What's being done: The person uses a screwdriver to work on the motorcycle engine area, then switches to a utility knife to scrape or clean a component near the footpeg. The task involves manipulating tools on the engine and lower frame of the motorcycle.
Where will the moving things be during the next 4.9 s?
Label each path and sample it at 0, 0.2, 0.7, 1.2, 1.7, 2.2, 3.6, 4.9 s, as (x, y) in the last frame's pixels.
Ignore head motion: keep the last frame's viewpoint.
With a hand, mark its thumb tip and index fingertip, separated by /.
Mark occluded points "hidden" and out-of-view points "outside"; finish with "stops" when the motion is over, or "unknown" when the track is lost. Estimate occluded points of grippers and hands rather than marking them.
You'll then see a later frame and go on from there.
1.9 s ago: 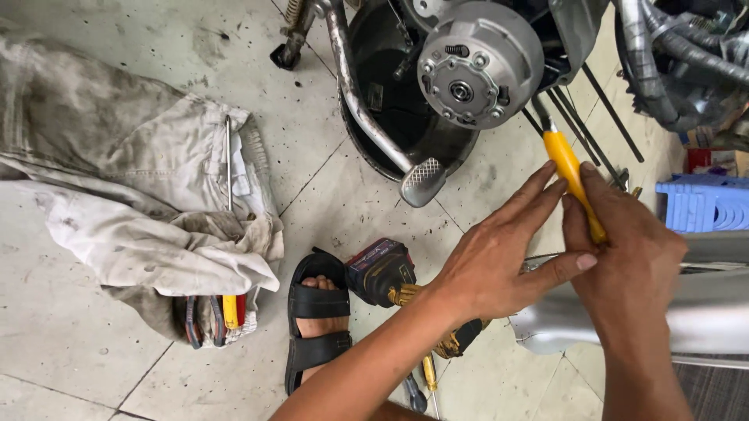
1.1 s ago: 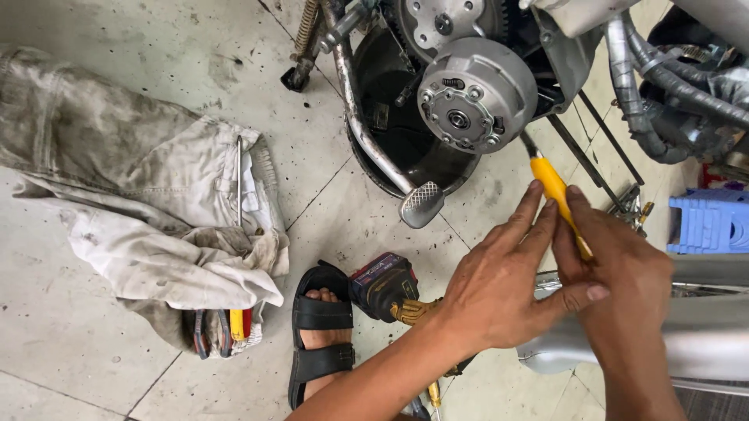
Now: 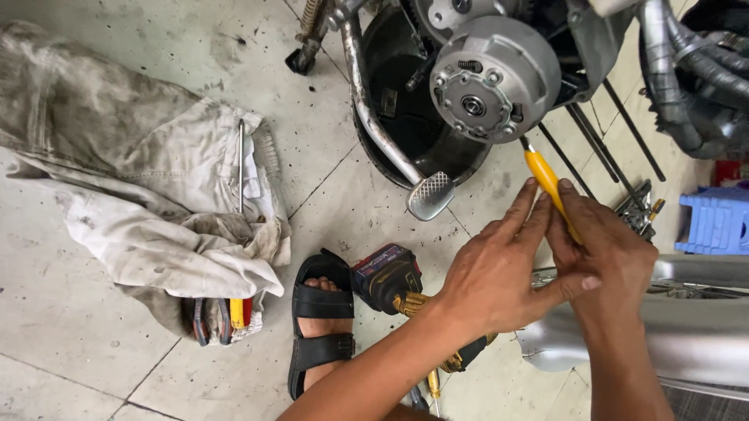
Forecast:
yellow utility knife: (548, 184) (534, 176) (537, 179) (532, 176) (532, 179) (518, 172) (521, 165) (490, 160)
left hand: (584, 282)/(538, 195) (576, 270)/(527, 188) (575, 271)/(526, 189) (567, 269)/(523, 185) (569, 270)/(524, 189) (558, 254)/(511, 178) (553, 256)/(514, 175) (521, 238)/(479, 168)
right hand: (552, 214)/(564, 184) (540, 209)/(552, 175) (542, 206)/(549, 176) (539, 206)/(549, 177) (541, 209)/(551, 180) (528, 198)/(536, 167) (539, 184)/(541, 161) (503, 183)/(508, 155)

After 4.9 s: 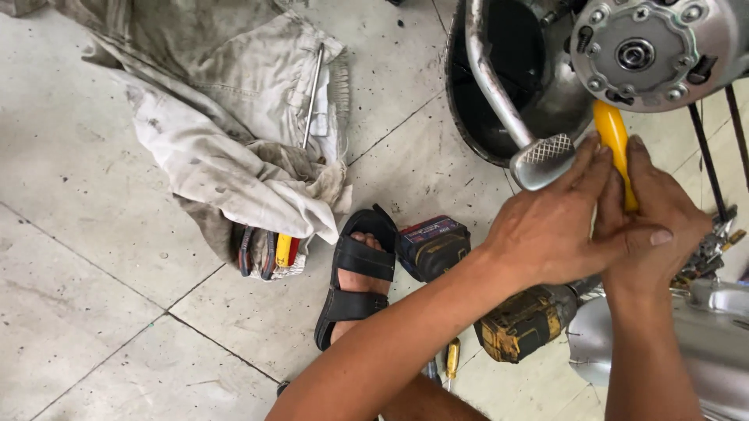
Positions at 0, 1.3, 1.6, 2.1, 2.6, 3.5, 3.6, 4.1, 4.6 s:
yellow utility knife: (616, 145) (631, 147) (632, 155) (601, 146) (539, 137) (540, 88) (544, 81) (555, 87) (548, 92)
left hand: (651, 244)/(597, 152) (660, 255)/(613, 160) (662, 258)/(612, 167) (644, 227)/(599, 172) (537, 155)/(532, 139) (510, 111)/(519, 101) (515, 96)/(522, 91) (531, 103)/(526, 110) (525, 88)/(521, 111)
right hand: (617, 176)/(637, 143) (626, 177)/(648, 151) (627, 183)/(649, 158) (611, 182)/(625, 149) (539, 180)/(532, 157) (532, 110)/(537, 101) (528, 106)/(533, 88) (561, 81)/(548, 88) (563, 79)/(556, 97)

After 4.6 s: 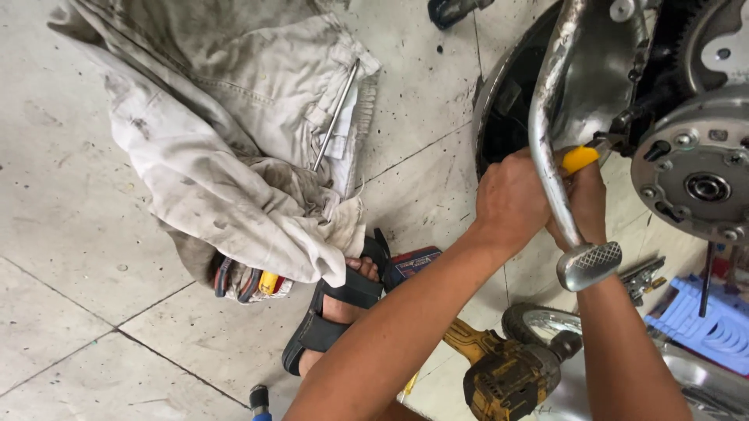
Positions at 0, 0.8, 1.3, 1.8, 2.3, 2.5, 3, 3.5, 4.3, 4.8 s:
yellow utility knife: (569, 163) (570, 170) (572, 171) (572, 172) (577, 196) (592, 235) (634, 262) (654, 254) (638, 235) (635, 225)
left hand: (558, 164)/(544, 182) (560, 173)/(543, 192) (562, 175)/(549, 188) (562, 178)/(550, 194) (557, 204)/(545, 213) (566, 249)/(565, 242) (632, 281)/(630, 265) (649, 260)/(650, 267) (644, 239)/(633, 265) (640, 237)/(608, 275)
right hand: (579, 147)/(568, 163) (563, 168)/(559, 165) (582, 158)/(569, 167) (562, 170)/(562, 173) (557, 209)/(570, 194) (577, 265)/(591, 252) (628, 293)/(666, 261) (641, 283)/(679, 249) (621, 249)/(662, 231) (618, 239)/(658, 224)

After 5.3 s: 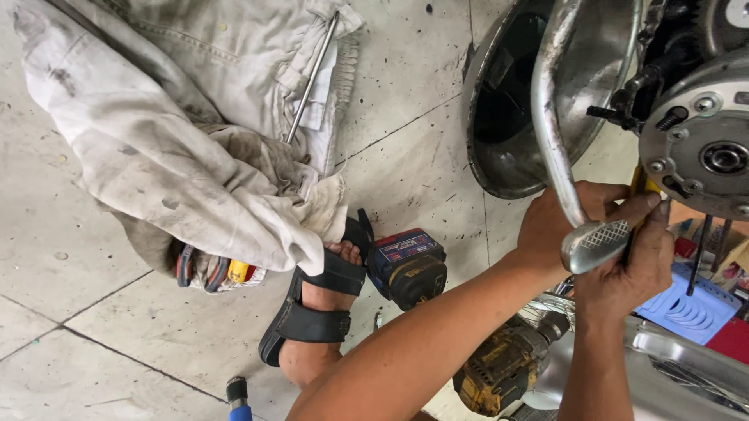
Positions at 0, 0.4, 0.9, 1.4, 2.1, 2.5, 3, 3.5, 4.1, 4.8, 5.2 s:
yellow utility knife: (642, 193) (642, 190) (638, 192) (660, 211) (670, 210) (666, 210) (670, 208) (668, 208) (575, 144) (526, 163) (435, 190)
round metal oil drain pan: (551, 89) (551, 89) (551, 89) (551, 89) (551, 89) (551, 89) (551, 89) (551, 89) (551, 89) (551, 89) (533, 97)
left hand: (653, 206)/(625, 235) (650, 202)/(611, 240) (633, 208)/(625, 231) (637, 201)/(637, 223) (642, 200)/(640, 224) (641, 198)/(633, 229) (644, 195)/(641, 221) (637, 192)/(634, 216) (566, 154)/(566, 139) (542, 180)/(536, 151) (454, 211)/(443, 162)
right hand: (624, 210)/(667, 195) (613, 214)/(662, 195) (613, 217)/(641, 197) (644, 235)/(658, 211) (656, 238)/(670, 211) (648, 239)/(664, 211) (651, 236)/(669, 212) (653, 235)/(668, 208) (545, 249)/(581, 216) (541, 210)/(548, 212) (528, 184)/(520, 188)

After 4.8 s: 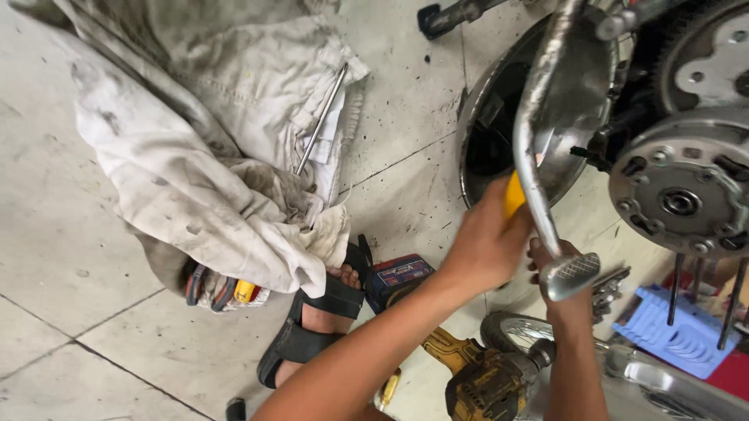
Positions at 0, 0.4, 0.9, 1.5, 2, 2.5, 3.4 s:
yellow utility knife: (514, 201) (431, 224) (483, 183) (546, 150) (547, 148) (548, 159) (542, 123)
round metal oil drain pan: (538, 115) (526, 137) (555, 148) (584, 153) (582, 145) stops
left hand: (528, 218)/(523, 191) (449, 244)/(439, 198) (483, 204)/(478, 163) (516, 154)/(520, 146) (517, 157)/(541, 132) (530, 172)/(538, 156) (525, 131)/(541, 126)
right hand: (532, 241)/(540, 243) (521, 215)/(514, 218) (536, 226)/(529, 228) (550, 226)/(521, 220) (538, 233)/(509, 226) (546, 225)/(517, 218) (557, 225)/(535, 216)

